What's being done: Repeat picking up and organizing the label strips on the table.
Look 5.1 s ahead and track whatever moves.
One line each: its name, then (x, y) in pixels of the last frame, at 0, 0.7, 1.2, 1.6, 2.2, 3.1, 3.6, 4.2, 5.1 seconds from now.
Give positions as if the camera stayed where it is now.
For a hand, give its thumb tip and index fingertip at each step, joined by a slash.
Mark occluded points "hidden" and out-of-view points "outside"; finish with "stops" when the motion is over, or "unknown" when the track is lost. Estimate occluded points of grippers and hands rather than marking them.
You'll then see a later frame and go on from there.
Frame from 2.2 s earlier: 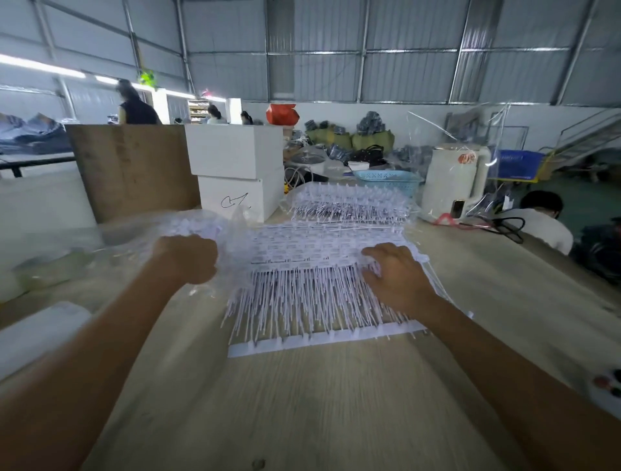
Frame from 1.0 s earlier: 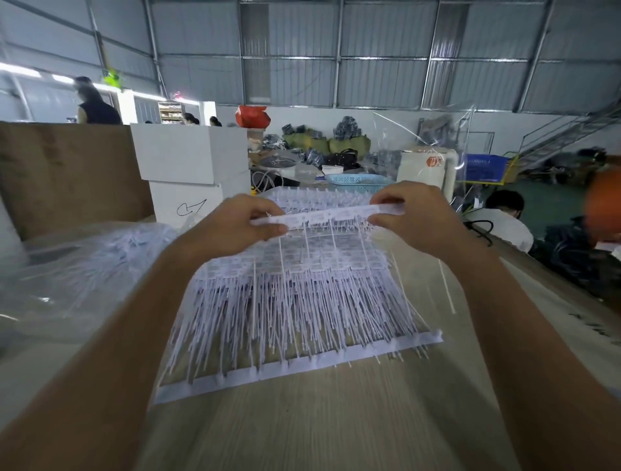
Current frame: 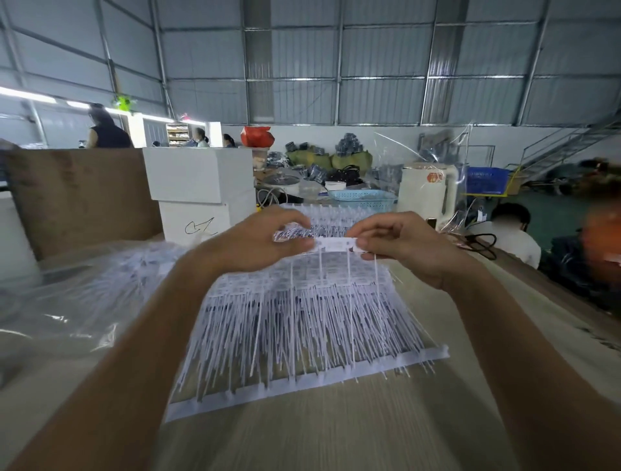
white strip of label ties: (306, 245) (315, 236) (225, 261) (198, 269) (183, 253) (203, 242) (184, 256) (202, 246) (310, 222)
bunch of white label ties: hidden hidden hidden hidden hidden hidden (359, 213) (342, 209) (381, 205)
left hand: (314, 242)/(314, 233) (331, 220)/(335, 233) (321, 223)/(312, 233) (305, 222)/(303, 235) (314, 220)/(304, 230) (319, 227)/(304, 241) (314, 241)/(327, 230) (314, 226)/(306, 233) (315, 225)/(314, 233)
right hand: (359, 244)/(349, 234) (349, 231)/(335, 222) (334, 231)/(336, 233) (327, 217)/(324, 218) (327, 226)/(334, 223) (344, 225)/(346, 229) (352, 211)/(343, 214) (327, 226)/(327, 232) (377, 197)/(368, 201)

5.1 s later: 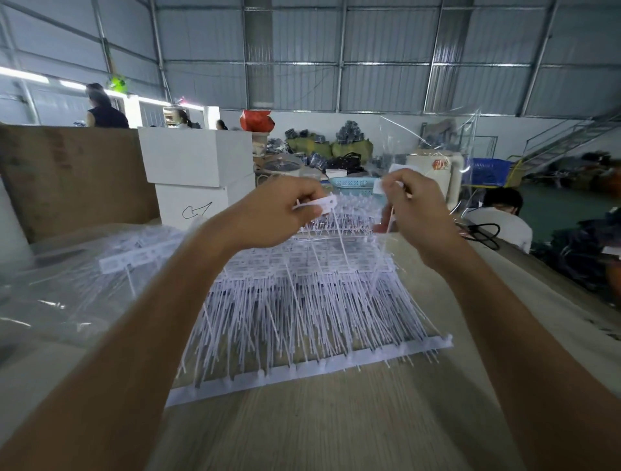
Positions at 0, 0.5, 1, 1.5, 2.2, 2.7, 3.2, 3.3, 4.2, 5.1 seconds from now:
white strip of label ties: (315, 205) (313, 223) (307, 227) (312, 220) (307, 235) (316, 221) (316, 224) (320, 226) (310, 230) (295, 221)
bunch of white label ties: (390, 188) (357, 186) (351, 192) (353, 191) (386, 181) (365, 192) (372, 176) (373, 179) (341, 186) (356, 170)
left hand: (320, 208)/(320, 217) (311, 227)/(322, 219) (320, 226)/(317, 215) (303, 212)/(300, 227) (310, 227)/(302, 242) (314, 225)/(331, 216) (313, 227)/(323, 217) (316, 230)/(316, 221) (310, 223)/(309, 227) (295, 228)/(305, 224)
right hand: (385, 180)/(376, 184) (355, 199)/(345, 213) (326, 218)/(333, 227) (328, 223)/(329, 219) (369, 193)/(370, 188) (358, 190)/(344, 197) (363, 184)/(345, 198) (363, 181)/(346, 204) (326, 227)/(328, 225) (351, 186)/(351, 182)

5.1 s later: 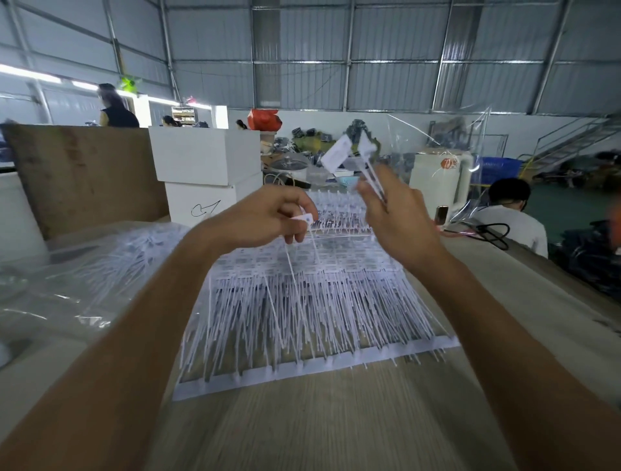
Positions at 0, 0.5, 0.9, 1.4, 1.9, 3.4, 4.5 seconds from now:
white strip of label ties: (302, 219) (309, 234) (315, 238) (311, 237) (320, 216) (307, 204) (318, 207)
bunch of white label ties: (363, 169) (357, 182) (358, 180) (341, 252) (344, 212) (377, 170) (364, 179)
left hand: (302, 226)/(312, 222) (309, 244)/(317, 232) (312, 246)/(332, 233) (307, 250)/(315, 238) (309, 213)/(320, 216) (304, 200)/(305, 199) (316, 212)/(311, 208)
right hand: (358, 184)/(358, 180) (347, 202)/(334, 233) (347, 203)/(333, 222) (326, 261)/(315, 279) (340, 210)/(310, 245) (332, 197)/(326, 220) (337, 200)/(336, 224)

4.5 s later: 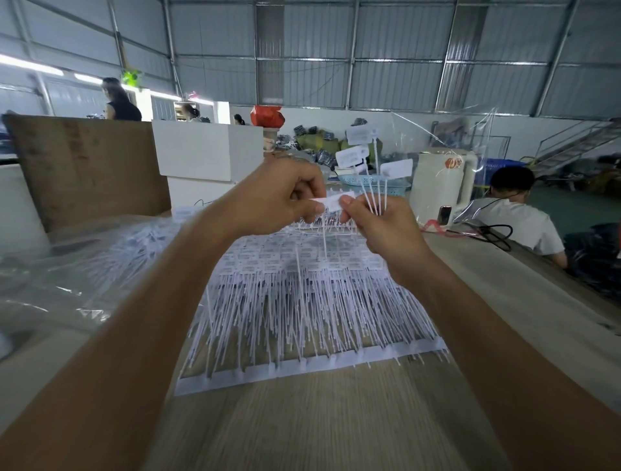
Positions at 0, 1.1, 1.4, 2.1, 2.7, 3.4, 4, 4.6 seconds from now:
white strip of label ties: (325, 204) (325, 210) (316, 211) (330, 200) (316, 222) (317, 196) (318, 172) (328, 210)
bunch of white label ties: (373, 177) (369, 191) (372, 191) (376, 186) (395, 176) (367, 179) (353, 184) (362, 180)
left hand: (323, 209)/(319, 205) (335, 212)/(338, 199) (322, 227)/(320, 206) (325, 194)/(332, 197) (314, 212)/(316, 225) (337, 192)/(328, 193) (319, 175)/(314, 186) (326, 218)/(334, 193)
right hand: (344, 198)/(343, 222) (337, 198)/(346, 227) (342, 201)/(355, 215) (343, 198)/(347, 214) (370, 202)/(366, 215) (338, 188)/(336, 214) (341, 196)/(336, 227) (337, 184)/(344, 227)

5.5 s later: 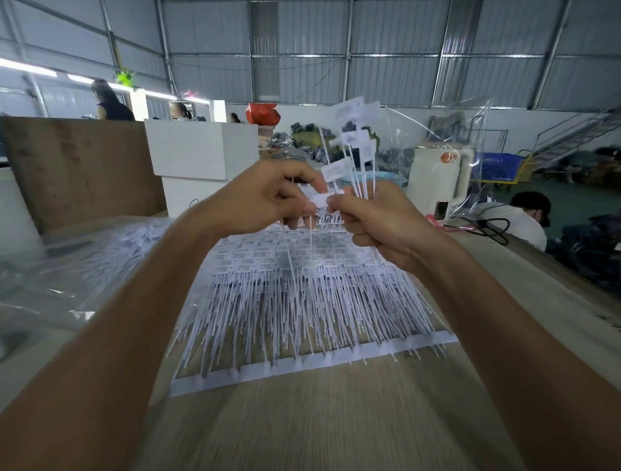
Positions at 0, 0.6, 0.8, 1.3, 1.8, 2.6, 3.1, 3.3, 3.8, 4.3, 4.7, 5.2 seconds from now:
white strip of label ties: (315, 199) (318, 194) (316, 184) (312, 181) (321, 197) (325, 195) (316, 195) (319, 196) (318, 171) (308, 191) (325, 198) (328, 198)
bunch of white label ties: (359, 163) (360, 169) (381, 163) (360, 174) (370, 176) (378, 175) (380, 175) (373, 175) (370, 164) (384, 156) (373, 172) (372, 172)
left hand: (312, 207)/(322, 193) (323, 194)/(316, 195) (321, 182)/(313, 195) (303, 182)/(305, 181) (321, 209)/(318, 195) (323, 195)/(323, 193) (311, 188)/(315, 172) (327, 197)/(324, 184) (315, 171)/(313, 179) (311, 200)/(326, 168) (327, 205)/(343, 183) (328, 187)/(327, 190)
right hand: (330, 203)/(332, 199) (330, 179)/(330, 214) (359, 165)/(336, 189) (335, 191)/(321, 214) (329, 179)/(326, 209) (337, 196)/(349, 202) (339, 194)/(350, 200) (333, 195)/(340, 207) (324, 186)/(318, 201) (376, 170)/(362, 190) (338, 176)/(337, 208) (337, 194)/(342, 207)

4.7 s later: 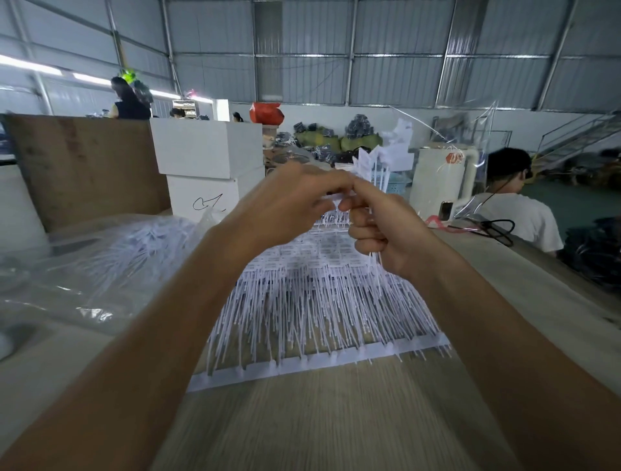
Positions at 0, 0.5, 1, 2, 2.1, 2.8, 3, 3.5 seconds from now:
white strip of label ties: (332, 198) (336, 199) (298, 170) (337, 184) (334, 170) hidden hidden hidden
bunch of white label ties: (381, 173) (380, 173) (397, 164) (378, 168) (386, 162) (344, 166) (331, 161) (62, 153)
left hand: (334, 205)/(351, 183) (336, 187)/(335, 191) (300, 150)/(304, 166) (334, 179)/(340, 182) (320, 167)/(334, 157) (370, 185)/(372, 194) (349, 165)/(365, 190) (87, 160)/(112, 196)
right hand: (346, 176)/(344, 208) (344, 194)/(349, 208) (352, 179)/(354, 192) (345, 174)/(344, 205) (358, 165)/(348, 196) (341, 188)/(327, 199) (332, 188)/(320, 197) (119, 285)/(142, 258)

